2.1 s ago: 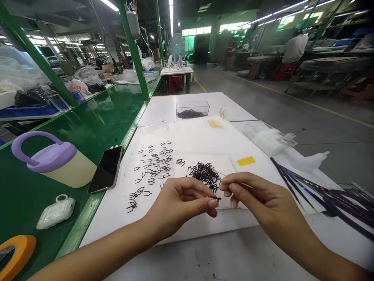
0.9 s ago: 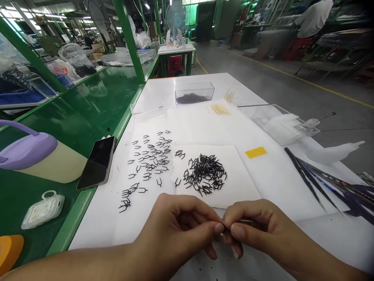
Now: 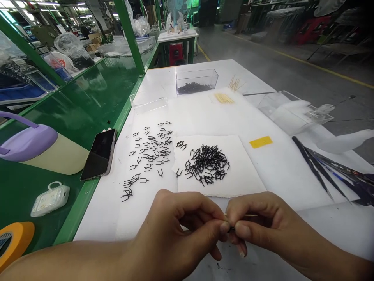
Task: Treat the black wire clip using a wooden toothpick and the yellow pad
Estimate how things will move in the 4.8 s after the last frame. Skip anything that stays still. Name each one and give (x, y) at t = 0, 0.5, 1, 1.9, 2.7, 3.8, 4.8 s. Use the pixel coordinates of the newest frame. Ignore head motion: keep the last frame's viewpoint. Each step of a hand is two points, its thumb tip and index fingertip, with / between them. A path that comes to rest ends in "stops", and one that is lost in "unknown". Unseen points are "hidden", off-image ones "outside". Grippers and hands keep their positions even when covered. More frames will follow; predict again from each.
wooden toothpick: (245, 215) hidden hidden (234, 198) (242, 210) (238, 203) (236, 210)
left hand: (230, 228)/(230, 232) (226, 231)/(227, 243) (244, 253)/(230, 240) (234, 221)/(223, 231) (253, 244)/(224, 237) (236, 226)/(224, 232) (236, 227)/(223, 232)
right hand: (230, 230)/(236, 235) (231, 248)/(234, 245) (233, 240)/(241, 249) (230, 216)/(232, 216) (237, 228)/(245, 236) (233, 221)/(236, 225) (226, 227)/(229, 233)

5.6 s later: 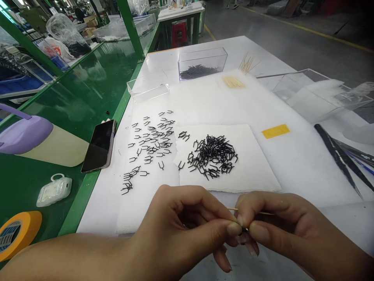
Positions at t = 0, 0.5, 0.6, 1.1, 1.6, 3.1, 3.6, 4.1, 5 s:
black wire clip: (245, 229) (245, 236) (245, 236) (243, 239) (248, 232) (247, 231) (248, 233) (246, 233) (243, 227)
wooden toothpick: (251, 212) (253, 219) (253, 221) (253, 222) (255, 212) (254, 217) (255, 218) (253, 218) (259, 206)
left hand: (249, 228)/(244, 235) (265, 264)/(245, 235) (268, 269)/(245, 238) (253, 252)/(243, 242) (230, 253)/(246, 245) (233, 240)/(240, 235) unknown
right hand: (242, 228)/(242, 230) (238, 239)/(244, 242) (238, 241)/(242, 243) (237, 240)/(241, 244) (237, 222)/(238, 224) (240, 239)/(246, 233) (246, 237)/(248, 235) (247, 239)/(246, 238) (250, 221)/(246, 216)

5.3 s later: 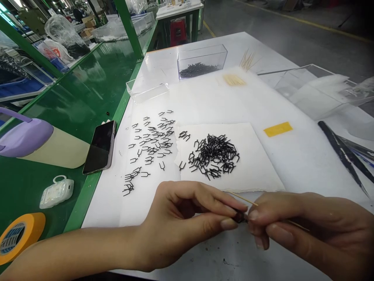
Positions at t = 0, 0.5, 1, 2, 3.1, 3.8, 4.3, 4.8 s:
black wire clip: (241, 218) (240, 223) (222, 196) (215, 185) (217, 187) stops
wooden toothpick: (266, 210) (266, 211) (330, 117) hidden (246, 182) (243, 182) (245, 183) (246, 184)
left hand: (234, 225)/(253, 224) (237, 225)/(253, 232) (214, 193)/(222, 202) (216, 183)/(214, 188) (217, 187)/(216, 191) (217, 187)/(217, 190) (216, 184)/(217, 186) (212, 188)/(218, 189)
right hand: (258, 231)/(255, 222) (256, 240)/(253, 231) (333, 103)/(309, 116) unknown

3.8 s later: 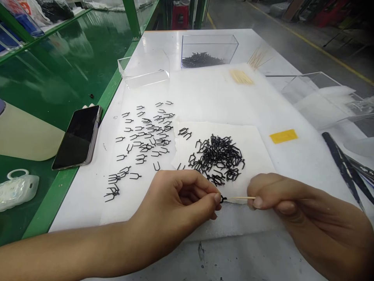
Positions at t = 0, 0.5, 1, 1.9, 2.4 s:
left hand: (223, 199)/(223, 203) (222, 195)/(223, 198) (216, 199)/(225, 202) stops

